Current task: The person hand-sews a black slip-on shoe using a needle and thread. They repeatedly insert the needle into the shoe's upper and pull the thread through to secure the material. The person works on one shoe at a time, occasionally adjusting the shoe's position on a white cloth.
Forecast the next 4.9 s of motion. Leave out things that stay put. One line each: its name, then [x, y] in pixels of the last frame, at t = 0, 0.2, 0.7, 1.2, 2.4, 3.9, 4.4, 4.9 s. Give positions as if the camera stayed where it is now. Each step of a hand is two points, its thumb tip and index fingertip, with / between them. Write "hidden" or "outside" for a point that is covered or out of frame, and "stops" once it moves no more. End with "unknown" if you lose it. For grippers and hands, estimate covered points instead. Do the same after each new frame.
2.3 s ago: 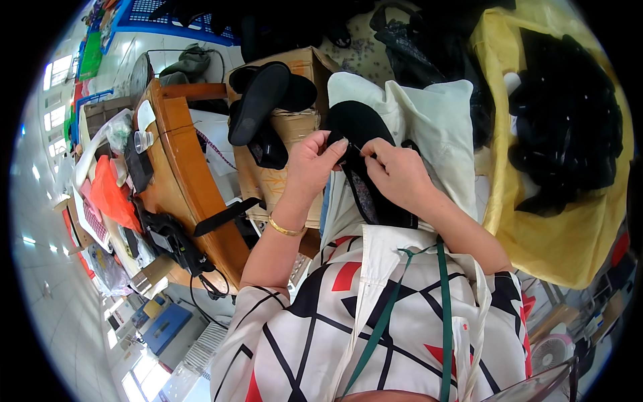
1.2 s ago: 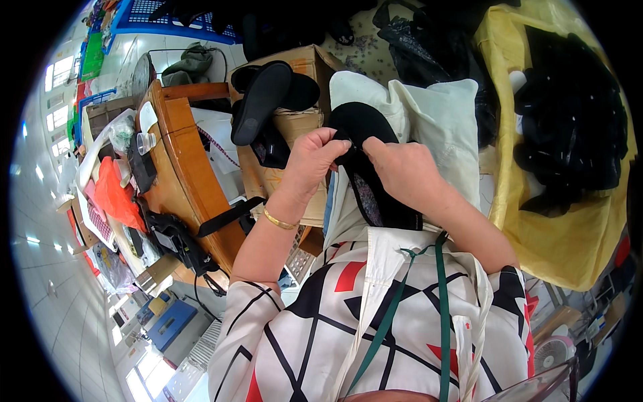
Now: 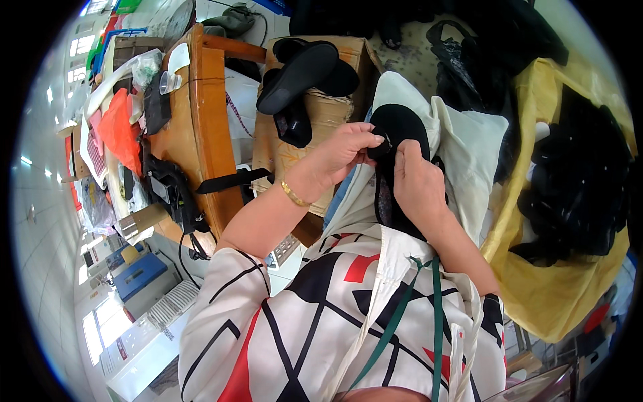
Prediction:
black slip-on shoe: [395, 169] [394, 172] [398, 186] [404, 173] [397, 172] [395, 217] [390, 215] [393, 212]
sewing needle with black thread: [390, 142] [386, 135] [468, 139] [531, 149] [421, 133] [441, 220] [434, 194] [418, 185]
left hand: [380, 136]/[384, 137] [383, 139]/[385, 140] [386, 142]/[380, 145] [386, 141]/[380, 145] [386, 152]/[390, 133] [429, 196]/[416, 196] [413, 192]/[405, 189] [412, 185]/[410, 185]
right hand: [399, 155]/[405, 154] [397, 146]/[402, 142] [397, 121]/[402, 121] [531, 145]/[526, 149] [437, 132]/[426, 155] [428, 234]/[431, 234] [447, 200]/[447, 196] [430, 186]/[430, 185]

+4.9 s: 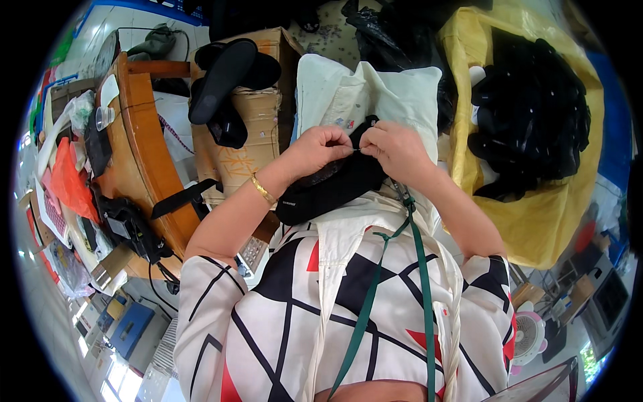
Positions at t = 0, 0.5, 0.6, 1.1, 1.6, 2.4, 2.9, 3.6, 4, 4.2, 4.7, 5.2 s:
black slip-on shoe: [340, 183] [340, 182] [341, 181] [344, 180] [345, 181] [343, 187] [339, 185] [351, 181] [352, 177] [353, 178] [347, 176] [347, 178]
sewing needle with black thread: [357, 150] [386, 124] hidden hidden hidden [364, 148] [355, 149] [396, 128] [423, 115] hidden hidden hidden
metal thread snips on a green strap: [400, 188] [400, 188] [400, 188] [400, 188] [400, 188] [400, 188] [400, 188] [400, 188] [400, 188] [400, 188] [401, 190] [399, 160]
left hand: [351, 152]/[349, 152] [347, 155]/[345, 158] [342, 157]/[339, 160] [359, 153]/[336, 154] [361, 153]/[352, 135] [359, 159]/[355, 162] [359, 155]/[357, 155] [359, 157]/[356, 153] [362, 151]/[358, 150] [366, 152]/[363, 148] [358, 141]/[354, 143] [361, 143]/[360, 147]
right hand: [369, 148]/[368, 147] [389, 131]/[391, 132] [405, 128]/[409, 127] [426, 131]/[427, 132] [456, 246]/[454, 235] [376, 153]/[380, 152] [365, 149]/[367, 146] [424, 125]/[423, 128] [420, 122]/[419, 123] [420, 112]/[420, 111] [402, 181]/[418, 175] [395, 169]/[410, 161]

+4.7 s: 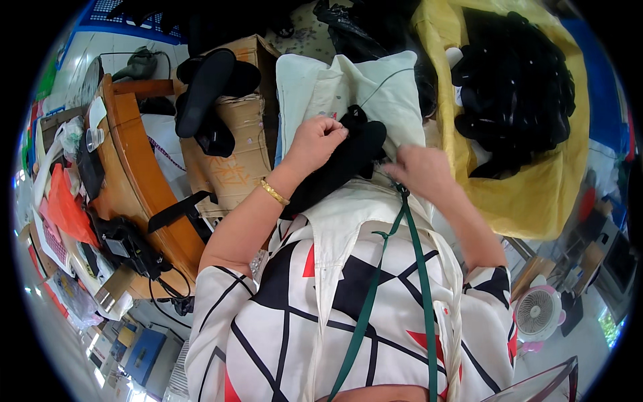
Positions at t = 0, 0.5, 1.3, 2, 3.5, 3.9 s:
black slip-on shoe: [337, 169] [336, 170] [333, 173] [354, 140] [343, 178] [338, 170]
sewing needle with black thread: hidden hidden hidden [405, 90] [424, 107] hidden
metal thread snips on a green strap: [392, 175] [384, 142] [358, 139] hidden hidden [410, 154]
left hand: [343, 132]/[339, 135] [346, 133]/[346, 137] [348, 132]/[347, 135] [364, 157]/[360, 154] [404, 131]/[418, 101] [343, 154]/[335, 155]
right hand: [392, 165]/[407, 158] [382, 151]/[396, 141] [359, 144]/[373, 139] [424, 92]/[420, 98] [455, 131]/[443, 123] [498, 118]/[490, 121]

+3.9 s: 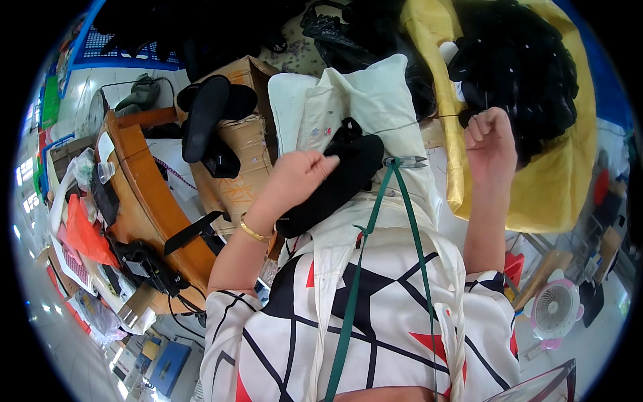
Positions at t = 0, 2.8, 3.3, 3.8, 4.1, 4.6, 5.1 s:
small black bow with a rhinestone: hidden [323, 135] [315, 135] [320, 141] [327, 142] [333, 146] [335, 149]
left hand: [340, 170]/[333, 171] [323, 145]/[325, 141] [310, 141]/[316, 140] [319, 150]/[318, 138] [325, 159]/[322, 144] [332, 160]/[329, 147] [329, 159]/[327, 146]

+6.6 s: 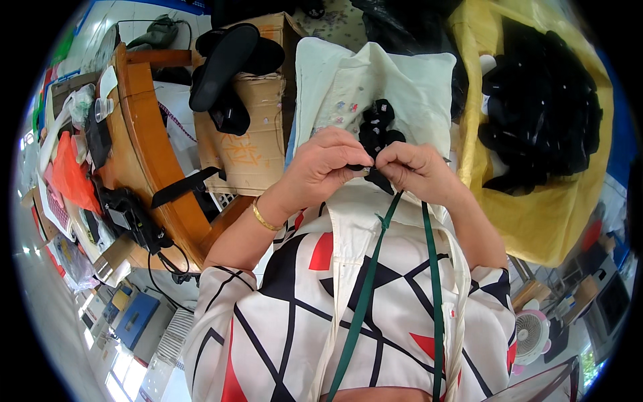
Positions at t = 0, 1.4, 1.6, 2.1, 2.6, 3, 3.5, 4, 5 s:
black slip-on shoe: [223, 66] [223, 66] [223, 66] [231, 59] [305, 128] [315, 126] [322, 127] [323, 126] [325, 131]
sewing needle with black thread: [374, 166] hidden hidden hidden hidden hidden [371, 122] [343, 115] [351, 131]
small black bow with a rhinestone: [369, 171] [344, 137] [363, 132] [388, 129] [407, 117] [374, 109] [379, 125] hidden hidden
left hand: [359, 174]/[368, 163] [348, 142]/[349, 135] [351, 139]/[353, 134] [234, 68]/[217, 61] [315, 146]/[296, 132] [317, 134]/[315, 125] [333, 121]/[345, 121] [334, 123]/[342, 122] [340, 129]/[346, 126]
right hand: [383, 169]/[379, 167] [488, 106]/[487, 100] [385, 135]/[384, 123] [383, 131]/[385, 125] [419, 120]/[414, 118] [390, 116]/[385, 113] [376, 136]/[374, 129] [357, 126]/[355, 121] [360, 134]/[361, 136]

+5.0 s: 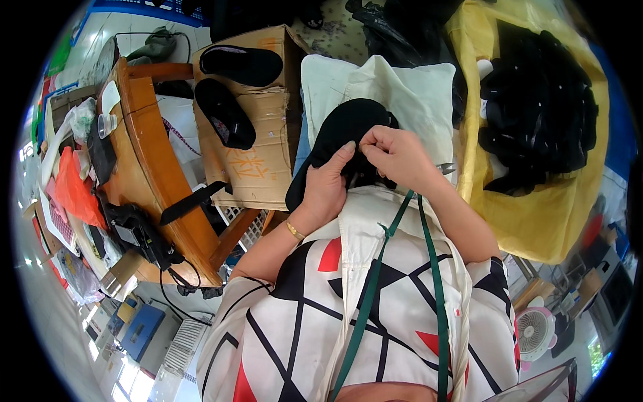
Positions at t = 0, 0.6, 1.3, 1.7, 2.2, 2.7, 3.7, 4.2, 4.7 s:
black slip-on shoe: [333, 147] [331, 143] [330, 156] [357, 116] [379, 129] stops
sewing needle with black thread: [359, 146] [362, 147] [397, 144] [420, 142] [441, 139] [457, 137] [389, 168] [390, 166] [397, 174]
small black bow with a rhinestone: hidden hidden hidden [383, 159] [375, 153] [373, 157] [379, 163] [382, 164] [393, 174]
left hand: [348, 144]/[353, 141] [343, 140]/[349, 139] [368, 160]/[370, 155] [372, 170]/[369, 158] [392, 154]/[378, 161] [383, 161]/[375, 157] [373, 156]/[384, 161] [376, 159]/[383, 159] [393, 174]/[391, 169]
right hand: [367, 148]/[368, 151] [368, 150]/[367, 145] [372, 146]/[373, 141] [429, 132]/[422, 138] [446, 139]/[443, 145] [459, 143]/[455, 139] [400, 177]/[396, 172] [401, 176]/[397, 171] [402, 177]/[399, 180]

